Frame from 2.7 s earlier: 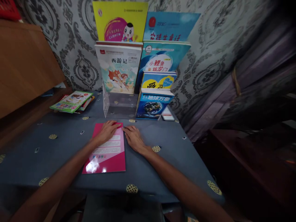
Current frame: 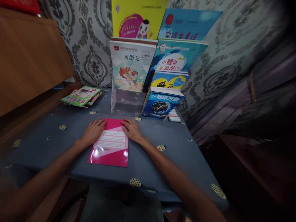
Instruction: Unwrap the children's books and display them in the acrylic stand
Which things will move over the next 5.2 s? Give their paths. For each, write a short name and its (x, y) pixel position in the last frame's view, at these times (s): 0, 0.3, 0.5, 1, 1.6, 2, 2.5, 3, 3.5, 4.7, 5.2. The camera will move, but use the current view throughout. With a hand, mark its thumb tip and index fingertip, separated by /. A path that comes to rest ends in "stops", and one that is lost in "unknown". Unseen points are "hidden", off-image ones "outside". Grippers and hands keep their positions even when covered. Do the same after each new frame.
pink children's book: (110, 141) (106, 140) (108, 141) (104, 138) (104, 137) (104, 137) (104, 137) (110, 141) (107, 139) (109, 139) (121, 126)
left hand: (103, 127)/(107, 123) (101, 123)/(107, 121) (113, 127)/(113, 127) (126, 132)/(122, 128) (125, 130)/(122, 130) (125, 130)/(121, 131) (125, 131)/(122, 130) (113, 132)/(116, 129) (98, 132)/(101, 130) (96, 139)/(101, 133) (102, 121)/(102, 125)
right hand: (123, 127)/(121, 122) (123, 131)/(121, 125) (124, 131)/(122, 125) (133, 124)/(128, 117) (133, 124)/(129, 117) (133, 124)/(129, 117) (132, 125)/(127, 119) (122, 132)/(122, 125) (104, 184)/(103, 166) unknown

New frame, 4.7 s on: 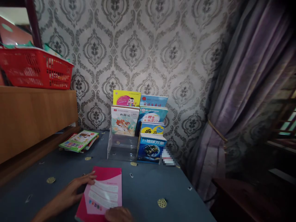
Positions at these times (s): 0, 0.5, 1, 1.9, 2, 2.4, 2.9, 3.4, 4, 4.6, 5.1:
pink children's book: (103, 192) (117, 173) (118, 161) (116, 159) (116, 159) (117, 160) (126, 151) (168, 127) (177, 93) (158, 83) (132, 83)
left hand: (88, 193)/(94, 184) (101, 167)/(98, 172) (106, 150)/(109, 158) (102, 155)/(105, 159) (102, 155)/(105, 158) (103, 155)/(106, 157) (106, 137)/(109, 138) (113, 114)/(111, 110) (122, 113)/(122, 109) stops

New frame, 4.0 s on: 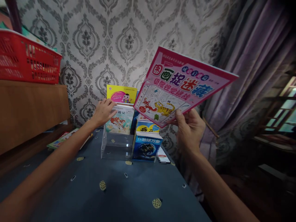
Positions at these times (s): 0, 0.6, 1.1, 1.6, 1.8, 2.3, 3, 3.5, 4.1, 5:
pink children's book: (176, 88) (155, 77) (126, 77) (129, 77) (129, 83) (120, 94) (121, 97) (121, 100) stops
left hand: (115, 110)/(116, 106) (116, 111)/(117, 106) (116, 111)/(117, 107) (115, 110)/(117, 106) (113, 110)/(114, 107) (112, 107)/(110, 106) (109, 99)/(109, 99) (108, 103)/(107, 105) (108, 103)/(111, 96) (108, 98)/(110, 98)
right hand: (176, 110)/(175, 109) (161, 95)/(159, 92) (137, 88)/(135, 85) (137, 89)/(136, 87) (136, 93)/(136, 92) (131, 100)/(132, 102) (136, 101)/(135, 100) (134, 105)/(134, 108) (136, 103)/(133, 101) (134, 103)/(133, 103)

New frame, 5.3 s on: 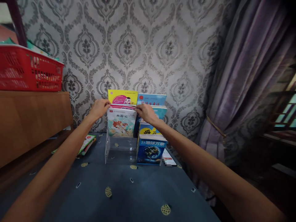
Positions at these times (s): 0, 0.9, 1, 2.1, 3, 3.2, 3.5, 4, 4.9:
left hand: (109, 105)/(111, 105) (112, 108)/(110, 106) (112, 109)/(110, 106) (112, 109)/(111, 104) (111, 114)/(109, 114) (111, 115)/(109, 114) (112, 116)/(110, 114) (112, 115)/(110, 115) (112, 119)/(113, 116)
right hand: (136, 110)/(134, 113) (134, 112)/(133, 107) (134, 112)/(133, 107) (135, 108)/(133, 105) (131, 110)/(130, 106) (129, 109)/(129, 108) (127, 108)/(126, 106) (127, 109)/(125, 106) (130, 132)/(127, 129)

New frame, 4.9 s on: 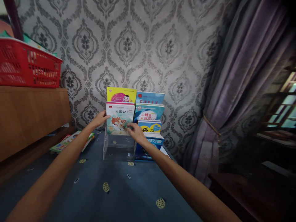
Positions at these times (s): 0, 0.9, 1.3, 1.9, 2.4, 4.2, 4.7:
green children's book: (68, 141) (68, 141) (68, 141) (68, 141) (72, 141) (84, 181) (88, 192)
left hand: (110, 117)/(112, 114) (109, 118)/(109, 117) (101, 128)/(103, 124) (93, 153)/(98, 150) (71, 153)/(76, 147) (115, 185)/(112, 194) (76, 177)/(71, 179)
right hand: (129, 129)/(126, 126) (127, 132)/(125, 128) (123, 146)/(120, 143) (111, 184)/(107, 183) (111, 186)/(106, 184) (107, 189)/(105, 183) (115, 186)/(111, 178)

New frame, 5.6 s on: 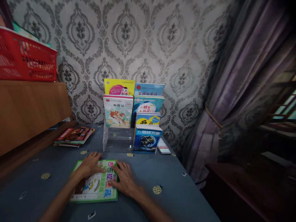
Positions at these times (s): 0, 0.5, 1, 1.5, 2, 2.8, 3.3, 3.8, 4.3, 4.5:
green children's book: (95, 181) (92, 185) (108, 182) (115, 187) stops
left hand: (105, 170)/(101, 159) (102, 157)/(94, 163) (103, 163)/(100, 162) (109, 163)/(109, 164) (108, 163)/(110, 162) (110, 164)/(110, 163) (107, 160)/(110, 160) (106, 157)/(108, 156) (107, 160)/(108, 158) (107, 160)/(108, 158)
right hand: (108, 184)/(110, 169) (111, 176)/(115, 158) (126, 154)/(126, 153) (128, 159)/(128, 154) (110, 173)/(109, 162) (126, 193)/(122, 177) (121, 218)/(112, 196) outside/(82, 216) outside/(106, 212) (126, 198)/(121, 181)

